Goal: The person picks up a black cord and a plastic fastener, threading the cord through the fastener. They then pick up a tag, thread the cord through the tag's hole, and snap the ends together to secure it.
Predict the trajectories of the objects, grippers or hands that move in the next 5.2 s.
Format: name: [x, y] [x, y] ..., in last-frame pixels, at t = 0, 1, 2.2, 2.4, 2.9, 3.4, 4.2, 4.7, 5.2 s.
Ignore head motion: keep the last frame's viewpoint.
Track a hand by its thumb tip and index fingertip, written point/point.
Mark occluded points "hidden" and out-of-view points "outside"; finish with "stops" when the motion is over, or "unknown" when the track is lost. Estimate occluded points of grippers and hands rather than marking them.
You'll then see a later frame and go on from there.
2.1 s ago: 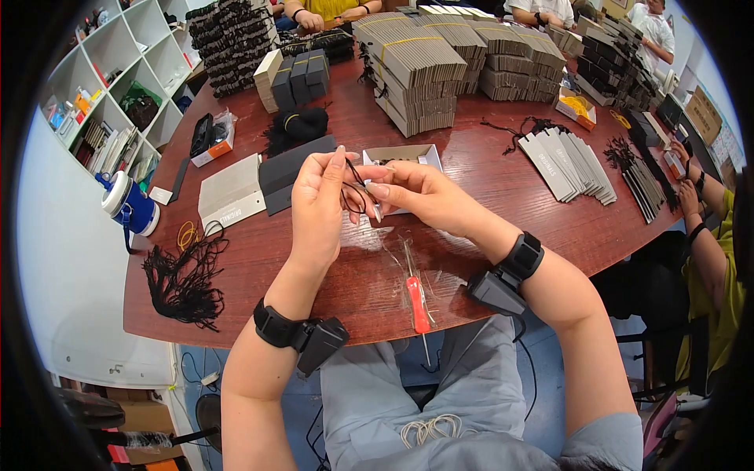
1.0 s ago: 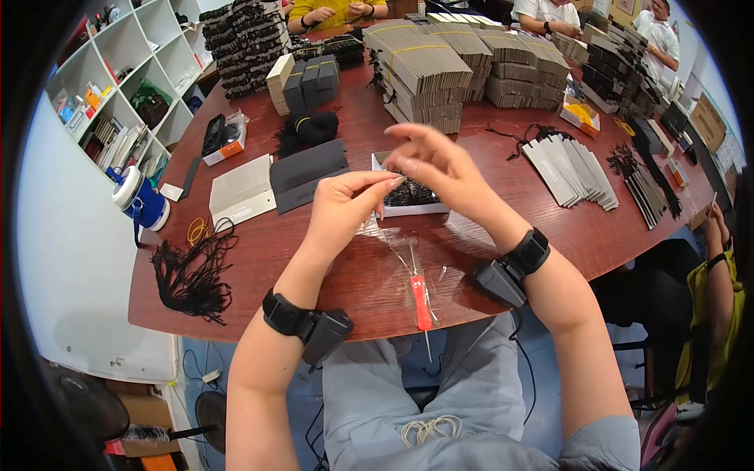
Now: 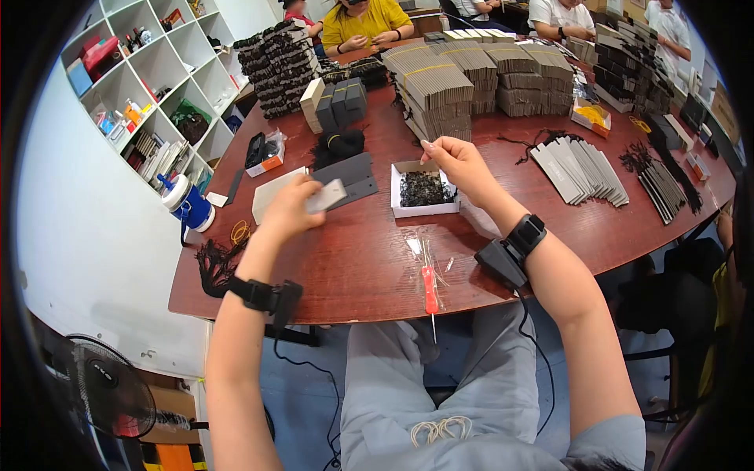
black cord with fastener: [426, 155] [462, 122] [438, 356] [445, 347] [439, 335] [440, 338] [441, 342] [437, 339] [434, 344]
light gray paper tag: [324, 197] [322, 275] [425, 359] [425, 345] [426, 346] [426, 350] [430, 356] [429, 349] [428, 333]
left hand: [319, 214]/[319, 190] [321, 295]/[316, 266] [424, 369]/[415, 352] [420, 357]/[410, 345] [424, 359]/[413, 346] [432, 363]/[420, 336] [437, 366]/[424, 339] [433, 356]/[420, 333] [435, 341]/[417, 321]
right hand: [427, 144]/[425, 162] [462, 108]/[455, 128] [447, 368]/[449, 367] [449, 349]/[451, 348] [446, 344]/[449, 344] unknown

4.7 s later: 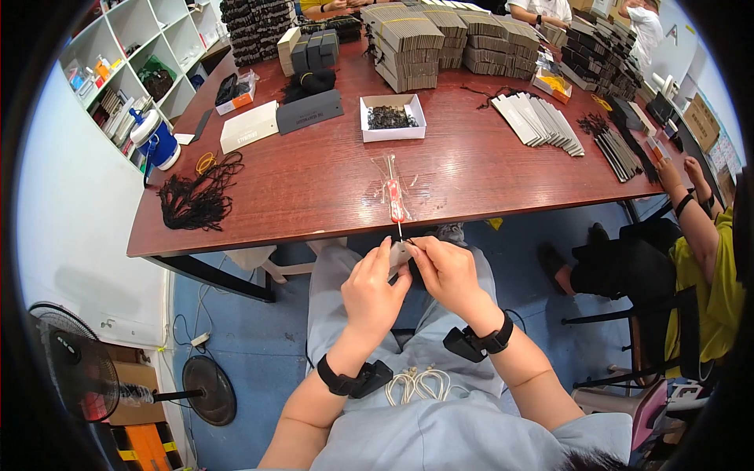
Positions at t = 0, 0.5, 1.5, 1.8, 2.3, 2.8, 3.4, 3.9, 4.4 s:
black cord with fastener: [406, 241] [404, 249] [411, 245] [409, 254] [407, 257] [435, 261] [432, 258] [433, 256] [406, 273]
light gray paper tag: [397, 259] [395, 244] [397, 250] [408, 265] [407, 273] [402, 294] [394, 306] [390, 311] [378, 310]
left hand: [402, 267]/[389, 240] [402, 253]/[385, 230] [401, 257]/[401, 246] [394, 272]/[405, 258] [392, 279]/[403, 263] [400, 303]/[408, 293] [398, 308]/[407, 308] [394, 308]/[407, 308] [384, 310]/[402, 307]
right hand: [413, 250]/[416, 245] [416, 261]/[418, 256] [422, 246]/[425, 240] [423, 253]/[414, 247] [412, 254]/[405, 258] [484, 215]/[480, 227] [449, 222]/[447, 212] [465, 194]/[469, 180] [415, 268]/[395, 254]

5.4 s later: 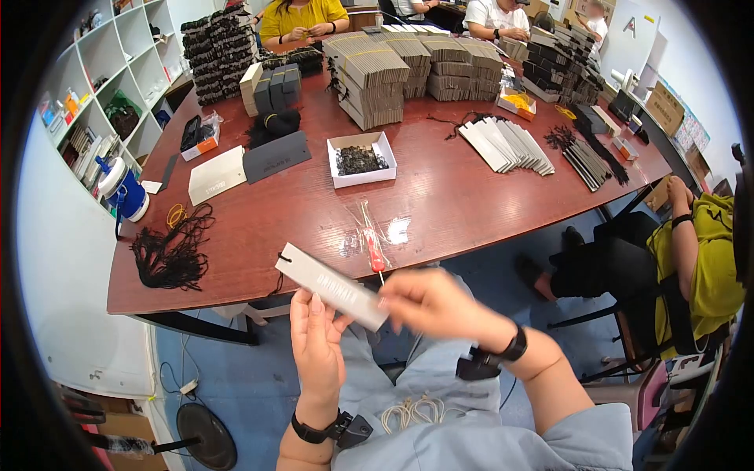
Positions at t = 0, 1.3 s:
left hand: [314, 300]/[323, 280] [186, 250]/[180, 253]
right hand: [386, 299]/[387, 301] [464, 190]/[465, 185]

